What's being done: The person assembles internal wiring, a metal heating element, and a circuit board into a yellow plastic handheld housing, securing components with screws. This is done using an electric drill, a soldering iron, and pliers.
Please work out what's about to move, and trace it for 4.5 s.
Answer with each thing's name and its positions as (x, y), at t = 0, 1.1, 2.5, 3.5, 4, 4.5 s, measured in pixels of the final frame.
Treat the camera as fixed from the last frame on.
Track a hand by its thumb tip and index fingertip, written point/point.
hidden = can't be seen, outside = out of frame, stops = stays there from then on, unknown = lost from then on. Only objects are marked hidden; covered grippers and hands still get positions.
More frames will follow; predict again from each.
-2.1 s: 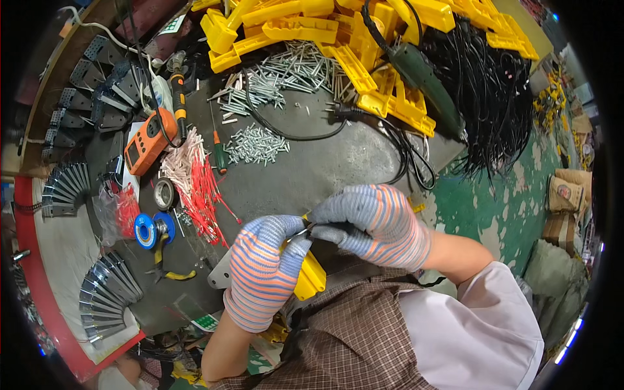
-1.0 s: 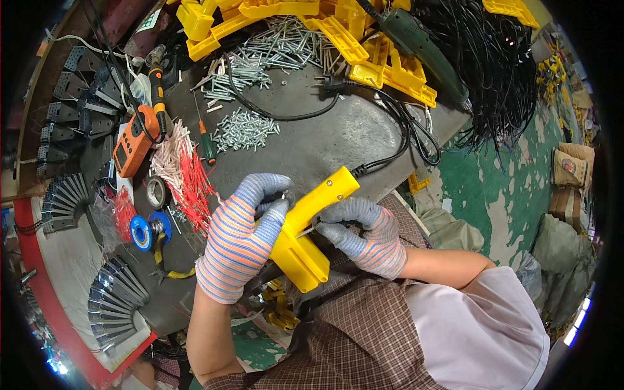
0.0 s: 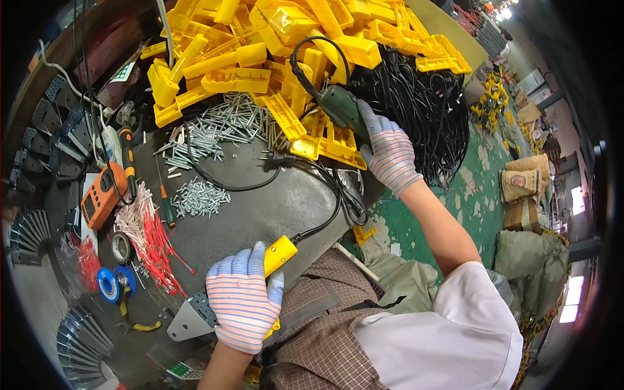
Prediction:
yellow handheld welder with metal plate and cord: (271, 268) (279, 251) (268, 247) (253, 293) (231, 256) (228, 264)
green electric screwdriver: (349, 112) (246, 213) (317, 256) (190, 279) (254, 380) outside
left hand: (277, 276)/(260, 249) (281, 271)/(264, 246) (271, 261)/(253, 233) (283, 316)/(264, 306) (268, 293)/(242, 270) (229, 278)/(193, 256)
right hand: (366, 139)/(363, 101) (289, 266)/(265, 199) (390, 236)/(298, 206) (194, 278)/(162, 197) (325, 374)/(252, 315) outside/(219, 352)

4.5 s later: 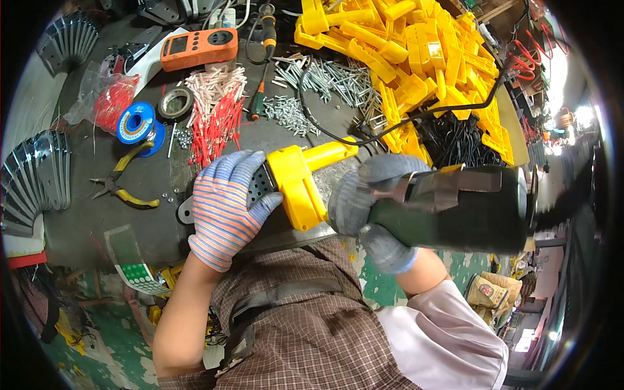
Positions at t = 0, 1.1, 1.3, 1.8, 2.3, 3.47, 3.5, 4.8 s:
yellow handheld welder with metal plate and cord: (295, 181) (297, 196) (297, 214) stops
green electric screwdriver: (439, 210) (487, 197) (431, 174) (403, 188) (387, 191) (403, 176) (403, 176) (392, 166)
left hand: (273, 200)/(256, 156) (277, 211)/(263, 168) (273, 234)/(263, 184) (275, 241)/(257, 190) (274, 240)/(258, 189) (274, 243)/(257, 194) (274, 243)/(257, 195) (177, 161)/(173, 152)
right hand: (382, 308)/(393, 208) (468, 240)/(406, 84) (493, 130)/(444, 93) (446, 166)/(425, 147) (424, 161)/(406, 152) (440, 155)/(424, 139) (438, 153)/(422, 139) (426, 140)/(410, 130)

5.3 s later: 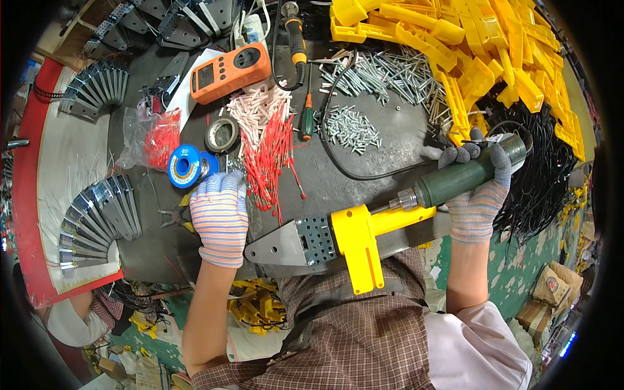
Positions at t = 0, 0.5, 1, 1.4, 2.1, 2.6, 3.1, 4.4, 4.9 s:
left hand: (240, 187)/(238, 174) (267, 216)/(261, 211) (318, 235)/(312, 234) (319, 236)/(313, 235) (319, 233)/(314, 224) (319, 234)/(310, 229) (313, 230)/(314, 215) (318, 238)/(311, 232) (318, 235)/(316, 226)
right hand: (496, 148)/(477, 129) (497, 151)/(480, 132) (503, 155)/(484, 135) (498, 163)/(485, 149) (498, 160)/(479, 140) (498, 158)/(478, 139) (495, 155)/(478, 139) (501, 164)/(488, 148) (497, 160)/(484, 147)

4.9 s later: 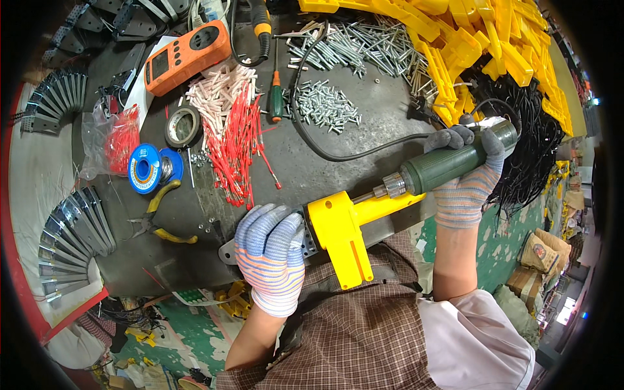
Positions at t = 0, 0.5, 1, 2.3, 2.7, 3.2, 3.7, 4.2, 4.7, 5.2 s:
yellow handheld welder with metal plate and cord: (338, 232) (342, 228) (343, 230) (338, 230) (337, 232) (336, 232) (335, 233) (317, 245) (251, 256) (296, 262)
green electric screwdriver: (448, 163) (466, 162) (481, 194) (463, 193) (462, 197) (460, 197) (464, 197) (530, 136) (477, 118) (467, 105)
left hand: (300, 227)/(296, 218) (291, 217)/(284, 208) (306, 243)/(294, 234) (291, 248)/(283, 247) (300, 247)/(296, 247) (300, 245)/(294, 240) (304, 244)/(298, 235) (275, 259)/(261, 218) (243, 269)/(180, 238) (280, 261)/(204, 231)
right hand: (490, 135)/(475, 121) (488, 126)/(470, 113) (494, 164)/(475, 141) (496, 155)/(472, 128) (497, 159)/(478, 138) (498, 164)/(482, 146) (499, 158)/(480, 139) (500, 136)/(501, 108) (434, 147)/(461, 99) (409, 143)/(421, 107)

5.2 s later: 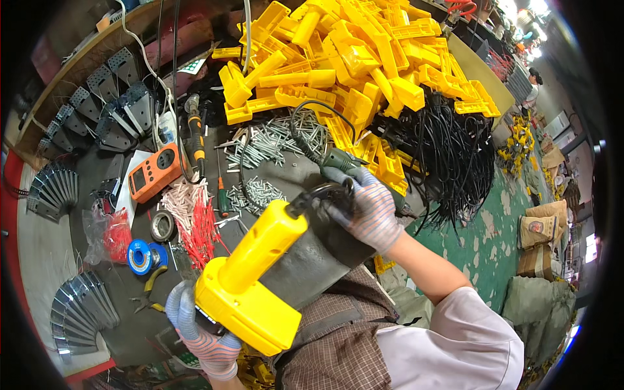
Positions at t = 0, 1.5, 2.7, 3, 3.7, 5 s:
yellow handheld welder with metal plate and cord: (244, 302) (208, 307) (199, 318) (199, 318) (199, 318) (203, 311)
green electric screwdriver: (346, 164) hidden (355, 189) stops
sheet of green dot stickers: (190, 357) (190, 357) (212, 353) (201, 361) (179, 358) (179, 358)
left hand: (246, 312)/(186, 291) (244, 334)/(226, 327) (204, 361)/(200, 354) (203, 356)/(197, 350) (195, 364)/(177, 363) (94, 154)/(104, 159)
right hand: (332, 205)/(332, 173) (166, 128)/(169, 115) (191, 343)/(173, 336) (199, 357)/(187, 348) (177, 318)/(166, 309) (323, 246)/(312, 240)

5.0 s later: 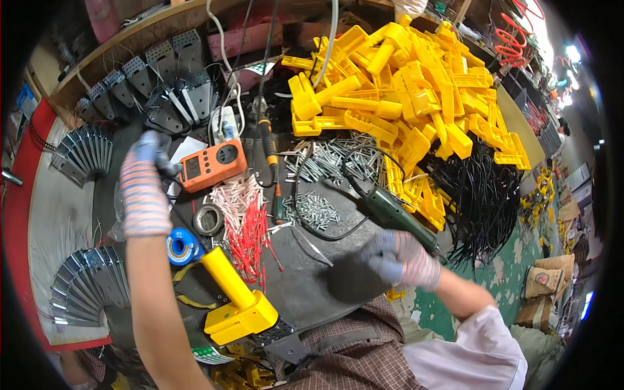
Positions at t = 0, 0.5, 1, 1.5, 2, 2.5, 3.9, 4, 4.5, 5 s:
yellow handheld welder with metal plate and cord: (241, 312) (210, 378) hidden hidden hidden hidden hidden hidden hidden hidden
metal heating plate with red wires: (115, 273) (115, 273) (115, 273) (114, 264) (156, 286) (303, 303) (324, 302) (321, 298) (316, 301) (299, 296)
black ring gasket: hidden hidden hidden (347, 276) (344, 270) (424, 307) (333, 288) (330, 286) (326, 290) (310, 288)
right hand: (372, 266)/(362, 260) (341, 140)/(341, 133) (356, 127)/(354, 116) (351, 274)/(349, 267) (346, 283)/(343, 272) (425, 305)/(425, 299) (345, 309)/(340, 291) (343, 308)/(339, 289) (333, 312)/(330, 293) (399, 271)/(399, 257)

